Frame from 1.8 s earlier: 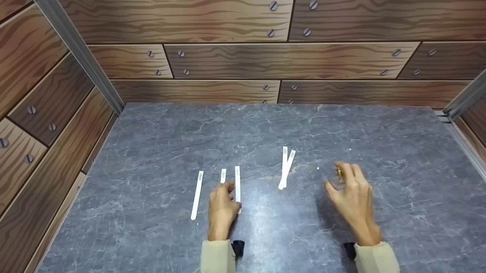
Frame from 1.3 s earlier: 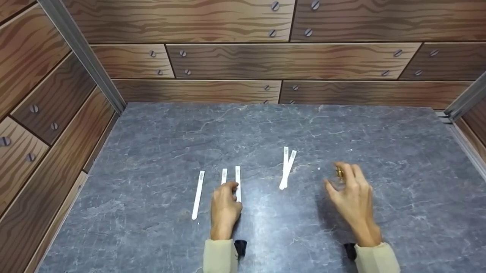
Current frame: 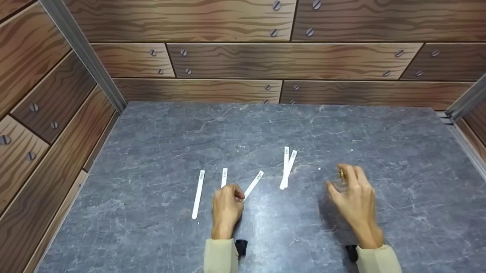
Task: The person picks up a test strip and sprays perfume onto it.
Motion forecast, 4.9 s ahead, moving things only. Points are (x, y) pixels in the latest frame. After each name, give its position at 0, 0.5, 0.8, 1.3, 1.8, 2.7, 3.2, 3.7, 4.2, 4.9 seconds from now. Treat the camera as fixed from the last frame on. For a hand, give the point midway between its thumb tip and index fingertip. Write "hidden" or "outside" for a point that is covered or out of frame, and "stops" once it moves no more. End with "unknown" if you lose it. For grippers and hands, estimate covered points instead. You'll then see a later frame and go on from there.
white paper test strip: (249, 190) (245, 184) (244, 183) (248, 176) (267, 179) (281, 183) (287, 187) stops
small glass perfume bottle with gold sprayer: (342, 178) (341, 178) (339, 178) (339, 178) (339, 178) (319, 177) (313, 175) stops
left hand: (247, 203) (251, 203) (253, 198) (261, 193) (274, 197) (285, 201) (291, 204) stops
right hand: (338, 177) (336, 177) (336, 176) (335, 177) (334, 176) (316, 177) (310, 176) stops

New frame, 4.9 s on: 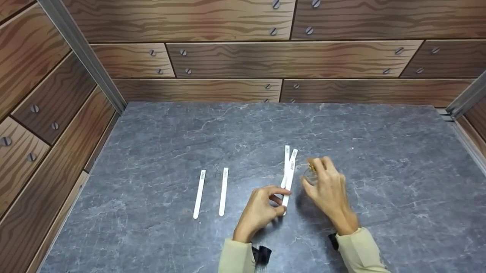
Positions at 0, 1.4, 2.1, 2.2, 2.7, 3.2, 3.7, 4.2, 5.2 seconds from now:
white paper test strip: (289, 186) (289, 186) (289, 185) (289, 185) (279, 180) (280, 174) (276, 169) (274, 160) (278, 161)
small glass perfume bottle with gold sprayer: (311, 172) (311, 170) (314, 171) (314, 171) (322, 173) (327, 173) stops
left hand: (293, 203) (293, 202) (294, 202) (293, 201) (288, 198) (288, 191) (287, 185) (285, 180) (279, 177)
right hand: (312, 172) (311, 170) (316, 172) (316, 171) (321, 171) (325, 172) (326, 173) stops

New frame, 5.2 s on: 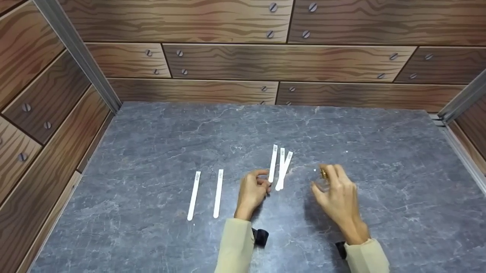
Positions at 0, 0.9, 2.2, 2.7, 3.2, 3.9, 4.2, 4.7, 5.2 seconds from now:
left hand: (273, 180) (257, 182) (232, 189) (224, 192) (225, 196) (221, 196) (222, 196) (224, 199) (226, 204)

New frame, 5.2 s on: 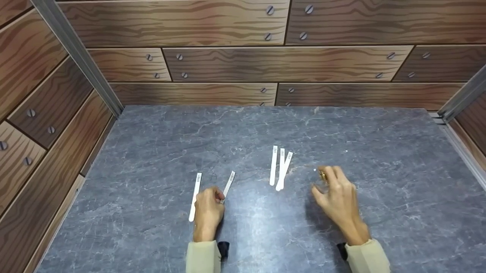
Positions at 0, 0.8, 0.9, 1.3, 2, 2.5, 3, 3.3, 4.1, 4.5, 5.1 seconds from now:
white paper test strip: (226, 193) (233, 189) (235, 189) (243, 188) (256, 189) (265, 191) (273, 193) (277, 194) (281, 196) stops
small glass perfume bottle with gold sprayer: (322, 180) (322, 180) (320, 180) (320, 179) (318, 179) (315, 179) (312, 179) (310, 180) stops
left hand: (227, 204) (238, 201) (241, 201) (250, 202) (264, 202) (271, 205) (278, 207) (281, 208) (286, 210) stops
right hand: (322, 180) (322, 180) (322, 180) (320, 179) (318, 179) (314, 179) (313, 178) (310, 179) stops

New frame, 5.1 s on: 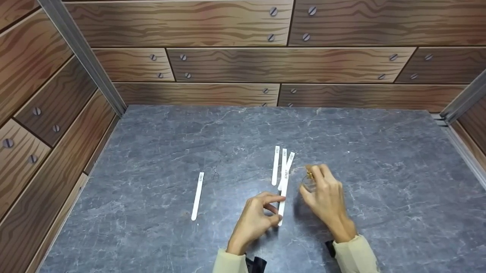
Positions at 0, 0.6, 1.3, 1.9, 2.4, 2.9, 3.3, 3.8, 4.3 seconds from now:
white paper test strip: (283, 196) (283, 195) (282, 196) (282, 196) (280, 193) (272, 187) (270, 186) (268, 183) (266, 178)
left hand: (288, 209) (288, 209) (288, 209) (287, 208) (284, 207) (280, 201) (279, 200) (278, 195) (275, 193)

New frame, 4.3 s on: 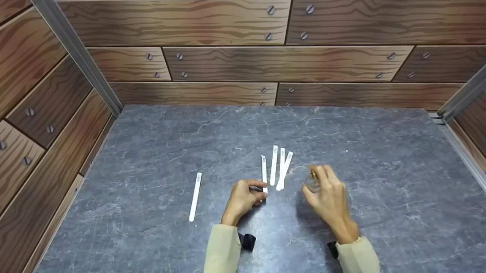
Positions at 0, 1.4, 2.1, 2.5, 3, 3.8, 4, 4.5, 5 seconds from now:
white paper test strip: (264, 178) (260, 165) stops
left hand: (273, 193) (267, 183) (256, 188) (247, 191) (238, 192) (221, 194) (217, 194) (206, 196) (202, 198)

